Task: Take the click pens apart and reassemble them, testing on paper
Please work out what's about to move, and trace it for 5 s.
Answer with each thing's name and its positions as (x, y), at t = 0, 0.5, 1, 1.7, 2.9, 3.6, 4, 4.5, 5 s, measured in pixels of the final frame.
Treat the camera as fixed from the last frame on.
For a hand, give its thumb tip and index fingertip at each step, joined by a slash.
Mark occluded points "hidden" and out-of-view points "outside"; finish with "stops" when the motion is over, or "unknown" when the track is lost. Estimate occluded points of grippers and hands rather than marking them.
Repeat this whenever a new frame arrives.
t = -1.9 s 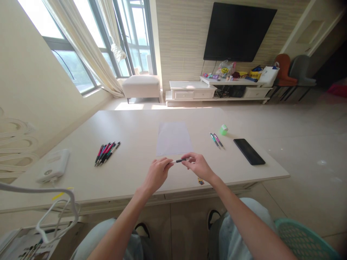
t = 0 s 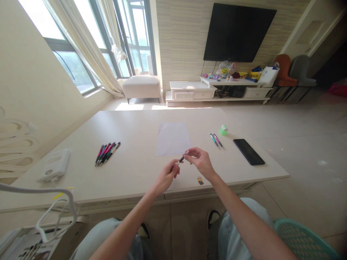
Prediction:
white click pen barrel: (176, 165) (178, 165) (178, 167) (175, 165) (179, 168) (177, 171) (178, 172) (174, 168) (176, 161)
black pen grip with tip: (182, 158) (185, 157) (190, 151) (194, 158) (197, 162) stops
thin ink refill: hidden hidden (184, 160) (178, 155) (183, 157) (179, 156) (198, 145) (188, 165) (187, 164)
tiny pen spring: hidden hidden hidden hidden (197, 144) (186, 157) (187, 158) (190, 159) (192, 160)
left hand: (180, 164)/(183, 165) (181, 164)/(183, 168) (181, 164)/(184, 169) (178, 161)/(180, 165) (181, 164)/(183, 169) (179, 162)/(181, 168) (179, 163)/(182, 166) (177, 162)/(177, 166) (179, 161)/(176, 155)
right hand: (185, 156)/(186, 154) (188, 153)/(186, 150) (193, 148)/(193, 144) (195, 159)/(195, 153) (195, 146)/(194, 147) (186, 158)/(185, 160) (193, 149)/(192, 150) (191, 161)/(191, 158) (206, 163)/(206, 164)

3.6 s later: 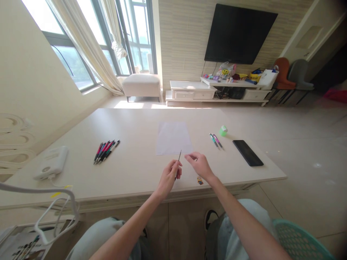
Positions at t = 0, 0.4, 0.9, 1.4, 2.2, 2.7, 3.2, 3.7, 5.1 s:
white click pen barrel: (177, 170) (178, 171) (174, 167) (176, 160) stops
thin ink refill: (179, 156) (198, 145) (188, 165) (186, 164) (186, 164) (186, 164) (186, 164) (186, 164) hidden
tiny pen spring: (185, 157) (187, 158) (190, 159) stops
left hand: (180, 162)/(181, 167) (179, 163)/(183, 166) (177, 162)/(177, 165) (179, 160)/(176, 154) (178, 232)/(178, 236) (176, 228)/(176, 231) (177, 228)/(176, 232) (176, 228)/(176, 233) (176, 163)/(172, 166)
right hand: (186, 158)/(185, 160) (194, 149)/(192, 150) (190, 160)/(190, 158) (206, 163)/(205, 164) (186, 235)/(188, 233) (184, 235)/(185, 230) (185, 236)/(186, 231) (185, 238)/(186, 232) unknown

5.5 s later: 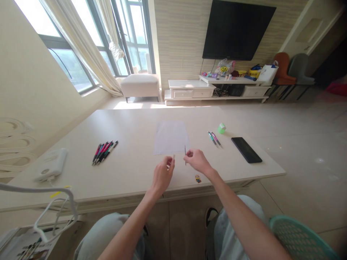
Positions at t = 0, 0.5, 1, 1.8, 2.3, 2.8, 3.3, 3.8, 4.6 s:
white click pen barrel: (173, 160) (179, 164) (177, 161) (178, 162) (181, 163) (179, 163) stops
black pen grip with tip: (195, 162) (195, 162) (195, 162) (195, 162) (195, 162) (195, 162) (194, 157) (195, 141) (183, 151)
thin ink refill: (185, 155) (189, 149) (180, 150) (181, 151) (186, 152) (182, 152) (182, 152) (185, 153) (181, 157)
tiny pen spring: (190, 159) (190, 159) (190, 159) (185, 144) (188, 145) (183, 147) (184, 147) (188, 148) hidden
left hand: (175, 161)/(175, 163) (179, 166)/(180, 166) (177, 164)/(178, 162) (178, 165)/(179, 162) (181, 166)/(182, 164) (180, 165)/(181, 163) (179, 165)/(180, 163) (180, 166)/(181, 163) (178, 165)/(179, 162)
right hand: (186, 157)/(186, 159) (189, 150)/(190, 152) (190, 154)/(189, 154) (188, 145)/(186, 143) (191, 142)/(190, 141) (183, 150)/(183, 146) (193, 156)/(197, 159) (200, 136)/(198, 133) (186, 146)/(186, 144)

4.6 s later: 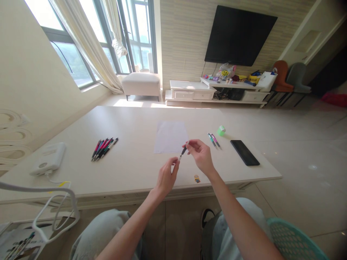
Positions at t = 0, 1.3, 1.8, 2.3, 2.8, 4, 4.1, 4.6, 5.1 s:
white click pen barrel: (178, 161) (179, 163) (179, 162) (179, 162) (178, 162) (179, 163) (180, 163) (172, 156) (175, 155)
black pen grip with tip: (184, 150) (184, 153) (185, 155) (185, 154) (184, 155) (185, 154) (185, 156) (166, 147) (162, 156)
left hand: (178, 164)/(179, 161) (180, 166)/(181, 162) (180, 166)/(181, 163) (179, 166)/(181, 162) (179, 166)/(181, 162) (181, 167)/(182, 163) (181, 167)/(183, 164) (175, 158)/(178, 157) (170, 156)/(172, 153)
right hand: (188, 145)/(187, 143) (186, 149)/(186, 148) (188, 147)/(187, 150) (188, 148)/(186, 148) (188, 149)/(186, 149) (190, 149)/(186, 149) (188, 149)/(186, 150) (185, 151)/(182, 151) (185, 154)/(182, 153)

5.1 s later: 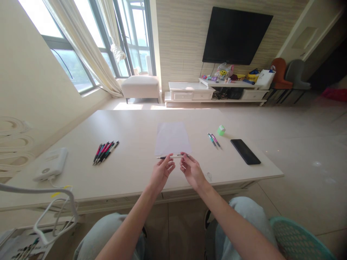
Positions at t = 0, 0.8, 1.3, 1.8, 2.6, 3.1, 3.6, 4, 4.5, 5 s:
white click pen barrel: (175, 156) (211, 151) (211, 150) (202, 147) (205, 145) (209, 145) (201, 146) (201, 146) (205, 146) (195, 167)
black pen grip with tip: (162, 157) (200, 158) (201, 158) (192, 148) (196, 155) (199, 150) (192, 150) (192, 149) (194, 148) (199, 187)
left hand: (170, 157)/(172, 155) (195, 188)/(198, 187) (194, 190)/(197, 190) (185, 172)/(189, 165) (190, 167)/(189, 158) unknown
right hand: (185, 155)/(182, 154) (216, 142)/(217, 149) (217, 138)/(214, 143) (198, 141)/(197, 147) (201, 139)/(199, 145) (206, 137)/(204, 144) (194, 145)/(190, 146) (193, 146)/(191, 149) (196, 145)/(193, 148) (191, 169)/(192, 156)

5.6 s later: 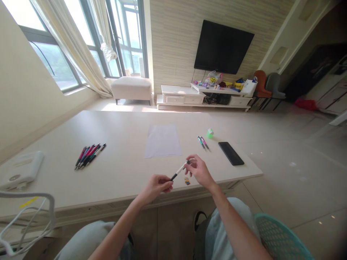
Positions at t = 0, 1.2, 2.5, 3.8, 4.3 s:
white click pen barrel: (182, 168) (203, 139) (188, 137) (197, 143) (197, 143)
black pen grip with tip: (173, 177) (195, 138) (190, 144) (200, 147) (200, 147)
left hand: (175, 183)/(174, 186) (160, 168)/(161, 164) (171, 160)/(171, 157) (117, 162)/(116, 162) (93, 164)/(89, 165)
right hand: (185, 165)/(185, 161) (203, 140)/(203, 141) (190, 148)/(189, 152) (198, 150)/(201, 154) (194, 152)/(196, 155)

